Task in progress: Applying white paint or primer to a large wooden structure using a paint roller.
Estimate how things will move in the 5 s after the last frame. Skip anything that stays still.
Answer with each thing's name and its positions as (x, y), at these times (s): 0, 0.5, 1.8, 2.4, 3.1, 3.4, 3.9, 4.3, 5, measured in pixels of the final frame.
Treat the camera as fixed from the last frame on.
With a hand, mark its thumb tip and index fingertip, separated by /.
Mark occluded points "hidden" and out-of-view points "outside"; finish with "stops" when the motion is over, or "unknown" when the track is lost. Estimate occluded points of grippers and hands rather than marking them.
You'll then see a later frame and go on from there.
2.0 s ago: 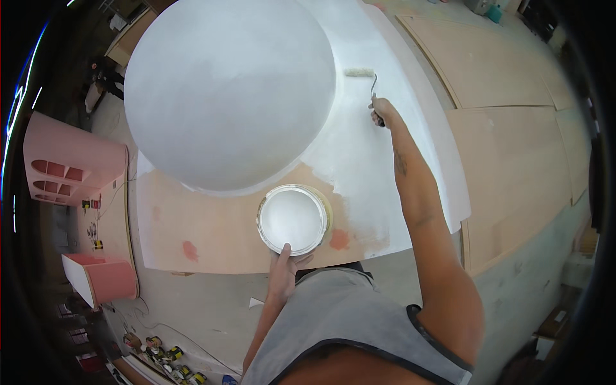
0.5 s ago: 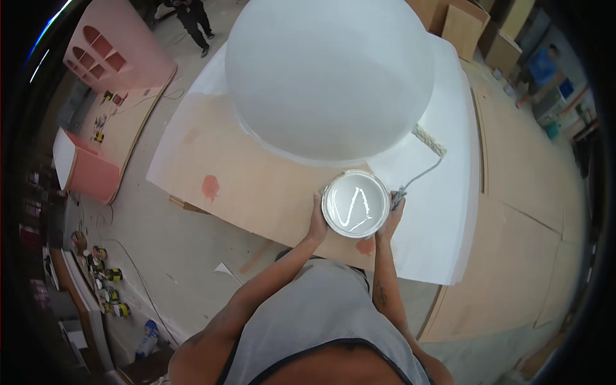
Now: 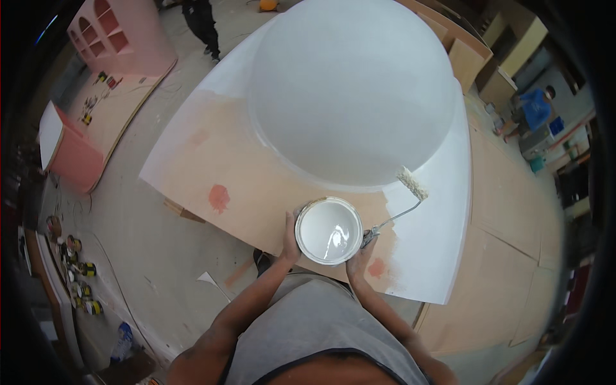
small paint roller: (404, 212) (286, 156) (172, 129) stops
yellow and black can of white paint: (329, 231) (215, 178) (177, 145) stops
left hand: (287, 210)/(311, 203) (191, 154)/(214, 152) (202, 196)/(190, 206) (197, 198)/(193, 197) stops
right hand: (361, 233)/(362, 234) (256, 192)/(259, 191) (183, 132)/(194, 132) (184, 130)/(192, 132) (188, 133)/(195, 131) (191, 131)/(196, 132) (192, 134)/(194, 131) stops

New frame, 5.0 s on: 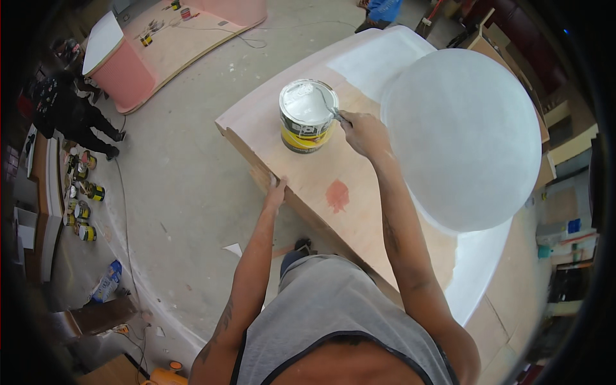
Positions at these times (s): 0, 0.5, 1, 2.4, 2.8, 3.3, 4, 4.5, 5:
small paint roller: (324, 102) (327, 104) (327, 113) (330, 116) (360, 168) (424, 253) (368, 174) (396, 217) (368, 142)
left hand: (286, 175)/(271, 172) (283, 176)/(269, 171) (285, 176)/(271, 172) (280, 320)/(275, 315) (296, 300)/(292, 295) (304, 289)/(299, 284) (285, 280)/(283, 279) (286, 275)/(285, 275) (291, 275)/(291, 276)
right hand: (347, 122)/(341, 118) (347, 124)/(343, 122) (347, 127)/(341, 120) (347, 151)/(349, 141) (387, 196)/(389, 189) (447, 271)/(448, 261) (388, 205)/(389, 193) (416, 243)/(417, 231) (377, 170)/(379, 165)

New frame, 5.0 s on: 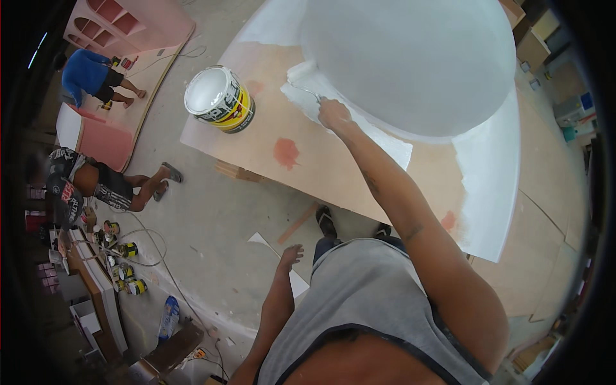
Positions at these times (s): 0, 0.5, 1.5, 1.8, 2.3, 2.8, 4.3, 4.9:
small paint roller: (301, 89) (449, 170) (306, 81) (358, 137) (473, 158) (449, 173) (429, 188) (288, 135)
left hand: (300, 247)/(302, 247) (340, 269)/(339, 269) (329, 278)/(329, 276) (324, 265)/(324, 262) (386, 268)/(384, 265) (378, 278)/(378, 275) (320, 264)/(322, 261) (325, 269)/(325, 266)
right hand: (325, 111)/(327, 105) (480, 176)/(474, 166) (323, 102)/(321, 106) (394, 149)/(390, 142) (499, 154)/(492, 145) (472, 180)/(464, 170) (461, 198)/(458, 186) (318, 149)/(317, 146)

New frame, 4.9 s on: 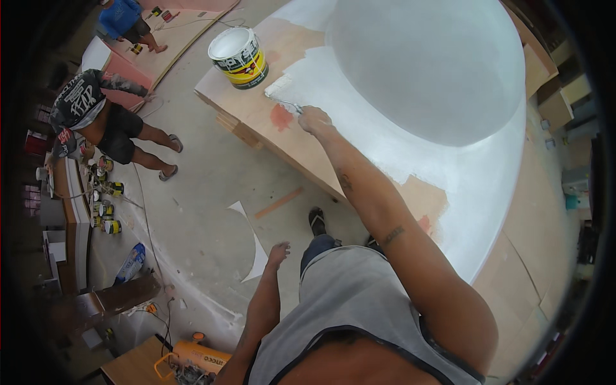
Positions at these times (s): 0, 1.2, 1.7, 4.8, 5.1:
small paint roller: (283, 100) (354, 175) (435, 254) (273, 136) (322, 174)
left hand: (287, 244)/(289, 243) (364, 262)/(362, 257) (338, 283)/(339, 282) (314, 276)/(314, 274) (295, 264)/(295, 259)
right hand: (305, 118)/(306, 118) (376, 198)/(374, 189) (459, 268)/(458, 258) (295, 145)/(304, 147) (351, 188)/(359, 185)

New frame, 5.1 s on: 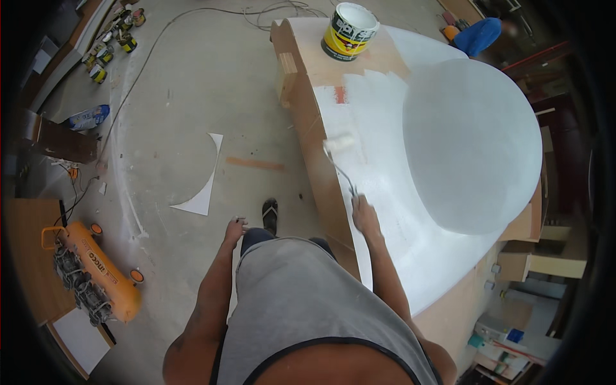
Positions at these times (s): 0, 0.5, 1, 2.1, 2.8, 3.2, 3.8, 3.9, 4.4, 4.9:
small paint roller: (339, 168) (344, 141) (351, 167) (353, 266) (381, 243) (355, 115) (367, 229) (371, 265) (397, 257) (401, 265)
left hand: (243, 222)/(245, 218) (241, 224)/(244, 223) (245, 221)/(247, 219) (268, 256)/(269, 257) (260, 251)/(262, 250) (254, 236)/(255, 237) (262, 185)/(262, 188) (265, 195)/(264, 197) (293, 221)/(295, 221) (268, 236)/(267, 236)
right hand: (354, 198)/(358, 201) (361, 167)/(364, 175) (364, 195)/(366, 200) (365, 298)/(367, 298) (390, 271)/(391, 273) (366, 139)/(366, 146) (380, 258)/(382, 262) (385, 291)/(387, 294) (408, 281)/(406, 286) (413, 286)/(412, 286)

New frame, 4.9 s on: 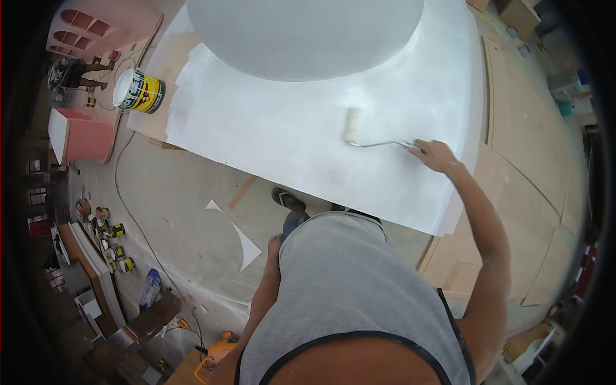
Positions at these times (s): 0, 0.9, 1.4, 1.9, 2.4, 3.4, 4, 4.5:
small paint roller: (375, 144) (391, 126) (298, 136) (181, 95) (269, 114) (246, 113) (190, 70) (215, 126)
left hand: (280, 233)/(283, 232) (276, 232)/(279, 230) (264, 227)/(268, 223) (242, 229)/(247, 226) (212, 185)/(217, 184) (221, 217)/(226, 215) (203, 210)/(208, 206) (172, 177)/(179, 180)
right hand: (410, 149)/(416, 147) (427, 131)/(432, 133) (332, 139)/(344, 139) (199, 95)/(210, 96) (288, 121)/(303, 124) (259, 128)/(275, 136) (205, 78)/(215, 85) (218, 152)/(227, 161)

